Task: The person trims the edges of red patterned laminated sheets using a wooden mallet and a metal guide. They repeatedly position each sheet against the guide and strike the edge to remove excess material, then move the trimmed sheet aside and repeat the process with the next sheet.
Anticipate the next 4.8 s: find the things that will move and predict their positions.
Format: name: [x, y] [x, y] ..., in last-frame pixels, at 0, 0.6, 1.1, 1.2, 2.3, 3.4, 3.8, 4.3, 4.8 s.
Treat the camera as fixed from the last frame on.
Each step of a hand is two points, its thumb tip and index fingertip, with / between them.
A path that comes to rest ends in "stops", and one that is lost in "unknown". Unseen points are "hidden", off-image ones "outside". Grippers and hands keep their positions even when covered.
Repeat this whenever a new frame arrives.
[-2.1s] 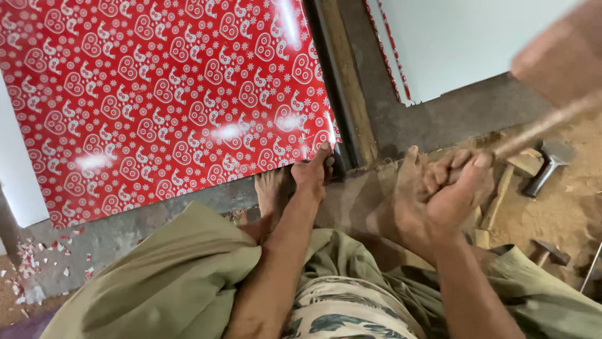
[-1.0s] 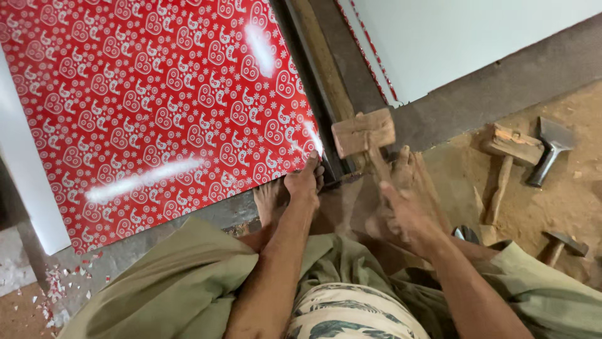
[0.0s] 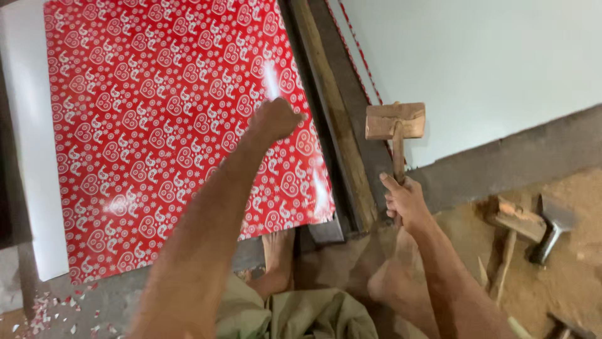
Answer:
wooden mallet: [397, 135] [314, 12] outside outside outside outside outside outside outside
red sheet with white heart pattern: [181, 118] [168, 65] [164, 63] [170, 66] [175, 55] [175, 47] [175, 49] [174, 47] [169, 50]
left hand: [303, 116]/[286, 120] outside outside outside outside outside stops
right hand: [382, 174]/[389, 184] [295, 68]/[312, 70] [318, 1]/[323, 20] outside outside outside outside outside outside

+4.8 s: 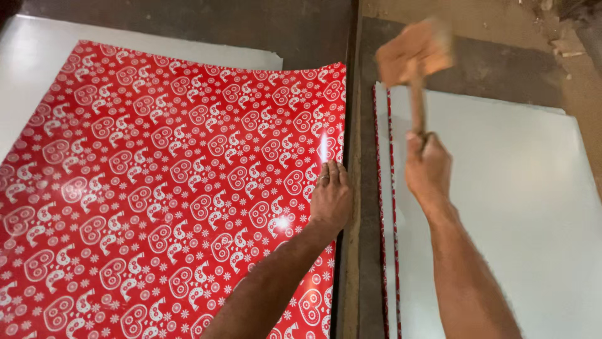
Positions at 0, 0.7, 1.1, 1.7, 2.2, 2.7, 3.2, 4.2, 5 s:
wooden mallet: [416, 73] [485, 78] [467, 124] [452, 124] [372, 111] [494, 115] [399, 141] [459, 231] [381, 292]
red sheet with white heart pattern: [179, 188] [185, 187] [186, 188] [189, 187] [188, 188] [173, 198] [166, 206] [156, 224] [155, 234]
left hand: [341, 189]/[339, 162] [343, 190]/[340, 164] [342, 194]/[338, 167] [336, 195]/[337, 166] [336, 194]/[335, 167] [352, 256]/[331, 200] [322, 317]/[325, 234] [316, 312]/[319, 230] [313, 309]/[318, 227]
right hand: [404, 140]/[404, 150] [432, 131]/[414, 151] [430, 143]/[406, 155] [427, 137]/[404, 143] [374, 138]/[368, 157] [434, 171]/[424, 166] [386, 194]/[381, 206] [411, 281]/[401, 279] outside

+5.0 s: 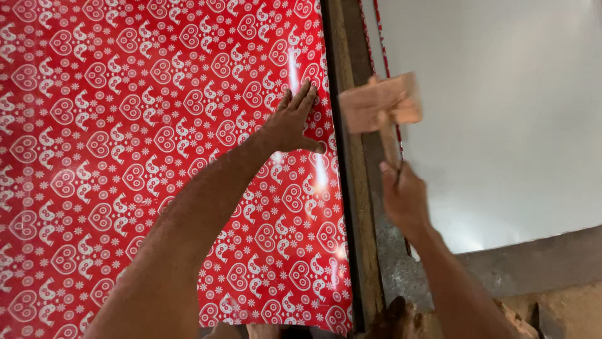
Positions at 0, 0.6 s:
wooden mallet: [384, 119] [368, 177]
right hand: [389, 171]/[386, 184] [382, 218]/[392, 229]

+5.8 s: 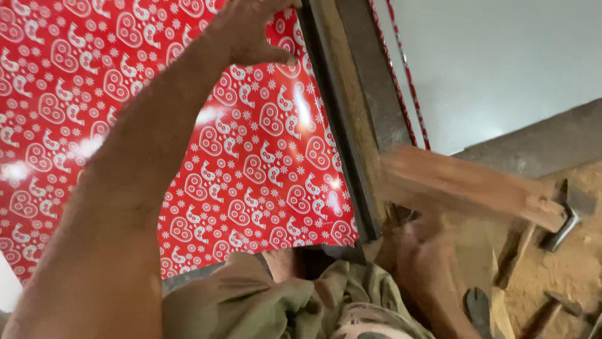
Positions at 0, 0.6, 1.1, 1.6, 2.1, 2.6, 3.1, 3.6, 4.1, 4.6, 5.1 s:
wooden mallet: [456, 196] [551, 64] outside outside outside outside outside outside outside outside outside
red sheet with white heart pattern: [141, 75] [95, 52] [79, 31] [78, 20] [77, 9] outside outside outside outside outside outside
left hand: [292, 67]/[289, 3] [296, 68]/outside [299, 61]/outside [299, 63]/outside [308, 41]/outside outside outside outside outside outside outside
right hand: [442, 220]/[441, 228] [466, 104]/[438, 126] [403, 12]/[397, 33] outside outside outside outside outside outside outside outside

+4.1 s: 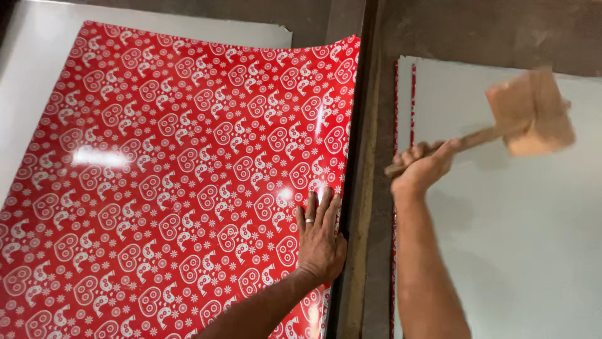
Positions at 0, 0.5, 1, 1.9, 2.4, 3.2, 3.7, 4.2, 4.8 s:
wooden mallet: [508, 125] [459, 131] [384, 155] [530, 294] [505, 255] [390, 293] [441, 296] outside [391, 304]
red sheet with white heart pattern: [183, 179] [176, 184] [174, 187] [174, 195] [174, 195] [179, 198] [189, 199] [191, 210] [191, 211]
left hand: [338, 237]/[334, 194] [340, 240]/[335, 195] [340, 239]/[336, 194] [332, 220]/[336, 198] [327, 217]/[332, 195] [325, 217]/[329, 194] [324, 218]/[328, 196] [338, 234]/[337, 227] [336, 234]/[336, 228]
right hand: [457, 148]/[432, 152] [426, 161]/[413, 176] [379, 186]/[379, 202] [457, 289]/[421, 284] [451, 273]/[423, 280] [413, 336]/outside [393, 309]/[376, 319] outside outside

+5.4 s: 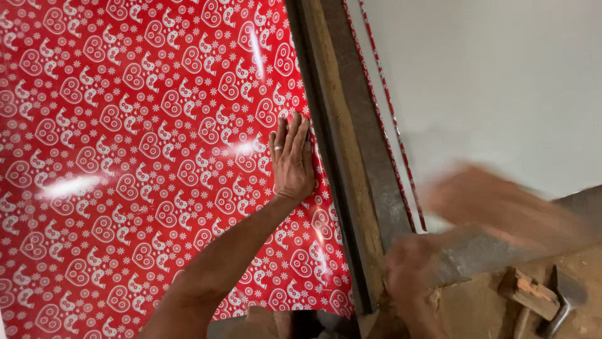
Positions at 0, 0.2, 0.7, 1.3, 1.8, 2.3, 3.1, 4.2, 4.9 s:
wooden mallet: [484, 215] [504, 199] [379, 153] [507, 279] [429, 202] [357, 180] [510, 266] [392, 210] hidden
red sheet with white heart pattern: [146, 113] [146, 119] [149, 112] [164, 138] [162, 133] [166, 122] [159, 215] [142, 195] [180, 169]
left hand: [308, 145]/[305, 121] [306, 141]/[303, 116] [306, 145]/[304, 120] [315, 190]/[310, 165] [313, 189]/[309, 165] [314, 187]/[310, 162] [342, 290]/[326, 228] [338, 291]/[324, 228] [195, 291]/[180, 279]
right hand: [460, 229]/[433, 240] [446, 220]/[426, 232] [387, 190]/[382, 203] [469, 283]/[441, 273] [404, 240]/[395, 253] [360, 226]/[361, 229] [477, 294]/[454, 299] [412, 251]/[400, 259] [431, 245]/[430, 244]

